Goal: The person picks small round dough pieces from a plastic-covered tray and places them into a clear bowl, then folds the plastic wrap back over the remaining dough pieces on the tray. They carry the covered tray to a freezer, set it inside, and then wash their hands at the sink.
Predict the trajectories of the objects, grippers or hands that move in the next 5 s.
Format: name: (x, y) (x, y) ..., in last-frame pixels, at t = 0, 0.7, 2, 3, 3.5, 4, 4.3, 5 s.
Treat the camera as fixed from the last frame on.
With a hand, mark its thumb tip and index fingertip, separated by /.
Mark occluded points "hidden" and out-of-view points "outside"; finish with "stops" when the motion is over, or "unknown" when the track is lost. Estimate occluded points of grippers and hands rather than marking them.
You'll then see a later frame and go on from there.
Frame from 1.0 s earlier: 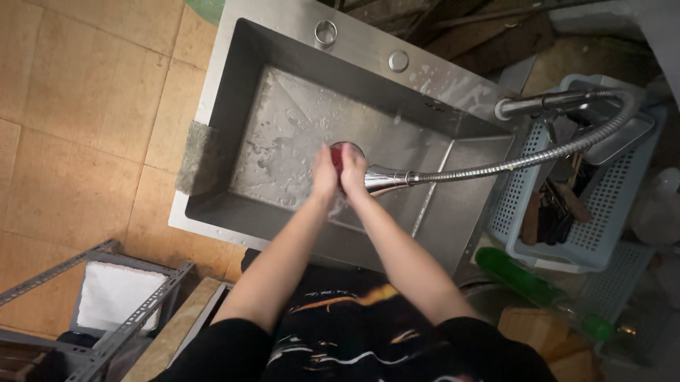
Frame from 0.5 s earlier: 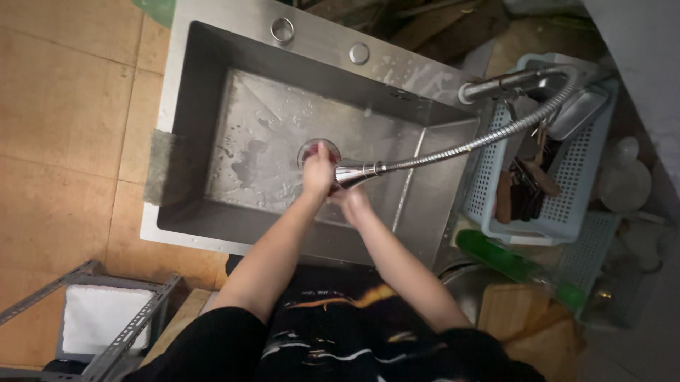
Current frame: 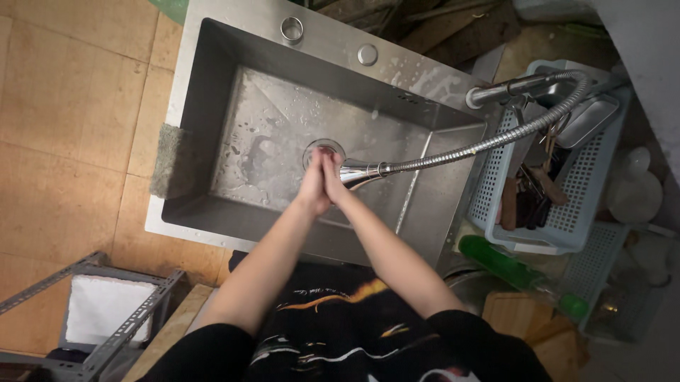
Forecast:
red mesh scrubber: (325, 170) (328, 182) (413, 81) (423, 87) (423, 87) (423, 87) (423, 87) hidden
left hand: (312, 139)/(336, 145) (317, 134)/(306, 129) (310, 148)/(330, 160) (326, 150)/(338, 158) (289, 152)/(294, 165) (275, 182)/(280, 161) (252, 146)/(251, 129) (255, 228)/(258, 223)
right hand: (325, 139)/(316, 140) (319, 156)/(312, 165) (406, 76)/(431, 49) (350, 169)/(347, 174) (536, 82)/(510, 90) (369, 201)/(374, 198) (359, 212)/(368, 218) (234, 335)/(231, 324)

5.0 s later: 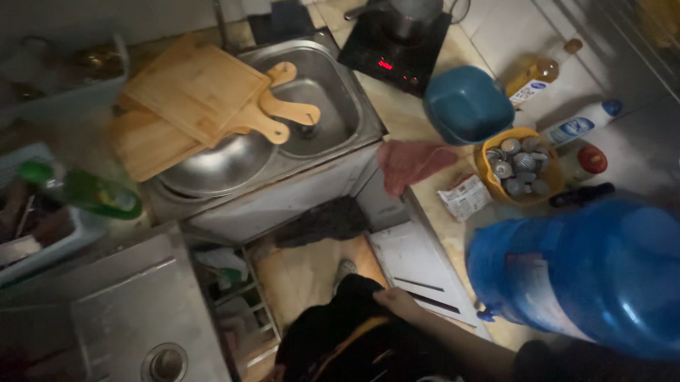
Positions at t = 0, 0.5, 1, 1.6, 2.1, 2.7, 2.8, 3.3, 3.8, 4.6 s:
white and red printed packet: (464, 197) (464, 197) (445, 187) (458, 181) (458, 168) (455, 179) (459, 179) (474, 220) (432, 295) (452, 354)
left hand: (287, 349)/(285, 348) (348, 221)/(339, 218) (430, 172)/(430, 179) (453, 165)/(452, 165) (459, 162)/(456, 164) (462, 171)/(456, 172) (464, 172)/(459, 174) (478, 215)/(481, 210) (433, 286)/(433, 279) (467, 343)/(475, 338)
right hand: (375, 295)/(375, 299) (439, 207)/(460, 207) (434, 184)/(490, 181) (442, 202)/(481, 172) (456, 172)/(466, 162) (463, 180)/(466, 176) (465, 182)/(467, 178) (486, 215)/(486, 214) (443, 308)/(440, 310) outside

